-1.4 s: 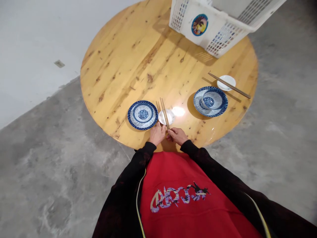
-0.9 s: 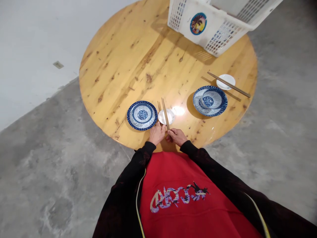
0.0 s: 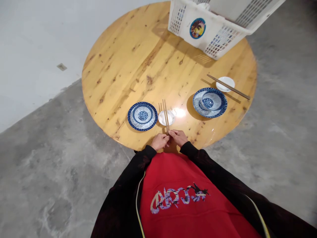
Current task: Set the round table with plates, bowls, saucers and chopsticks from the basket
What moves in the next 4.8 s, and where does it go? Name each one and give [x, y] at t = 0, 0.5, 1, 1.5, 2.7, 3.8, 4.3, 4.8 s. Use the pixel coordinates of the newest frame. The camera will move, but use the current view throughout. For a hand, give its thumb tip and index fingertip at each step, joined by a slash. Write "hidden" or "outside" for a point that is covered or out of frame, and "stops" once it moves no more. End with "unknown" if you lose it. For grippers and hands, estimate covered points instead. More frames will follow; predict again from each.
pair of wooden chopsticks: [166, 117] [165, 118] [169, 125] stops
left hand: [169, 137]/[170, 143] [173, 139]/[170, 145] [165, 131]/[166, 139] [147, 135]/[149, 141] [154, 135]/[155, 138] [282, 128]/[281, 132] [304, 90]/[303, 95] outside/[311, 58]
right hand: [168, 131]/[170, 138] [167, 133]/[171, 139] [174, 125]/[174, 130] [180, 130]/[180, 133] [200, 157]/[199, 160] [299, 138]/[281, 139] [312, 101]/[290, 109] unknown

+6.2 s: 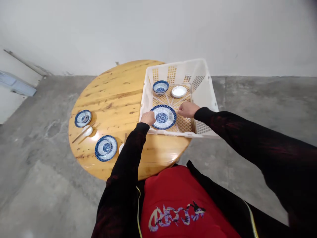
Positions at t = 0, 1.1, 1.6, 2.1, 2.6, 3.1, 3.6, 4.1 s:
blue and white patterned plate: [162, 117] [173, 99] [154, 150] [120, 204] [71, 235] [41, 200] [42, 168] [33, 142]

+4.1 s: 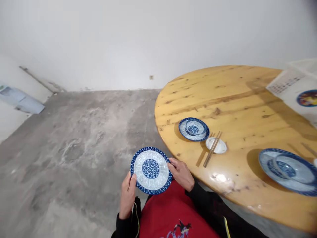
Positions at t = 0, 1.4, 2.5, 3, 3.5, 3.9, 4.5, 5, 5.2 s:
blue and white patterned plate: [152, 171] [167, 93] [185, 88] [186, 88] [185, 89] [187, 88] [189, 85] stops
left hand: [137, 174]/[140, 179] [163, 89]/[160, 93] [185, 83]/[188, 85] [186, 84]/[189, 87] [186, 85]/[189, 88] [187, 83]/[190, 86] [190, 81]/[192, 83] [190, 79]/[192, 82] [189, 78]/[190, 82]
right hand: [167, 163]/[169, 169] [170, 104]/[168, 106] unknown

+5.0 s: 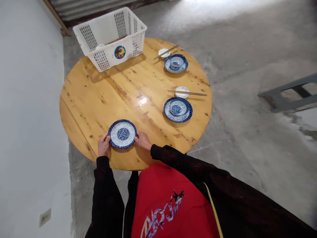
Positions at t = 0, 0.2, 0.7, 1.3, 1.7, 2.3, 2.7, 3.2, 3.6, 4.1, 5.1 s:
left hand: [111, 136]/[111, 133] [110, 137]/[111, 136] [114, 144]/[115, 146] [115, 144]/[115, 149] [114, 144]/[114, 149] [115, 143]/[116, 146] [114, 143]/[116, 147] [105, 164]/[108, 161] [165, 159]/[162, 155] [251, 131]/[251, 131] [251, 55]/[249, 56]
right hand: [135, 138]/[134, 140] [135, 138]/[135, 140] [137, 139]/[137, 142] [136, 141]/[136, 144] [134, 141]/[135, 144] [134, 142]/[135, 144] [134, 142]/[136, 145] [151, 156]/[152, 156] [196, 155]/[192, 156] [277, 136]/[259, 138] [266, 49]/[253, 61]

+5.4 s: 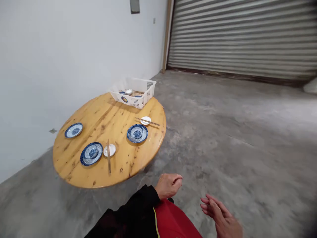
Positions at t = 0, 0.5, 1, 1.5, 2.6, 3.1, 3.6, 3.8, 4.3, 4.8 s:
blue and white patterned bowl: [122, 93] [122, 93] [122, 93] [122, 93] [122, 93] [122, 93] [123, 95] [123, 94] [124, 76] [144, 81]
left hand: [179, 181]/[185, 182] [188, 148]/[192, 148] [188, 117]/[190, 117] [178, 100]/[179, 101] [136, 85]/[137, 87] [127, 94]/[127, 96] [125, 97]/[122, 99] [125, 96]/[121, 98] [125, 79]/[120, 81] [146, 83]/[139, 89]
right hand: [210, 196]/[206, 195] [198, 152]/[193, 156] [195, 119]/[194, 125] [184, 95]/[183, 101] [150, 73]/[149, 77] [130, 88]/[129, 90] [125, 95]/[124, 96] [125, 94]/[124, 96] unknown

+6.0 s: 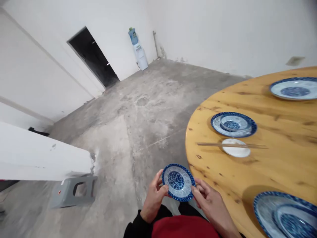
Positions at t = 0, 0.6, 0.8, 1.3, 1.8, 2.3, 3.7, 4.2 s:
blue and white patterned bowl: [178, 182] [167, 124] [168, 112] [189, 93] [221, 78] [286, 60] [316, 70] [316, 67]
left hand: [170, 185]/[165, 170] [161, 123]/[163, 121] [162, 110]/[166, 109] [185, 88]/[188, 90] [218, 72]/[223, 76] [287, 56]/[294, 63] unknown
right hand: [191, 185]/[189, 182] [173, 126]/[175, 128] [173, 114]/[175, 116] [192, 95]/[192, 98] [223, 82]/[223, 86] [279, 66]/[278, 70] [302, 81]/[304, 79] [312, 77]/[304, 78]

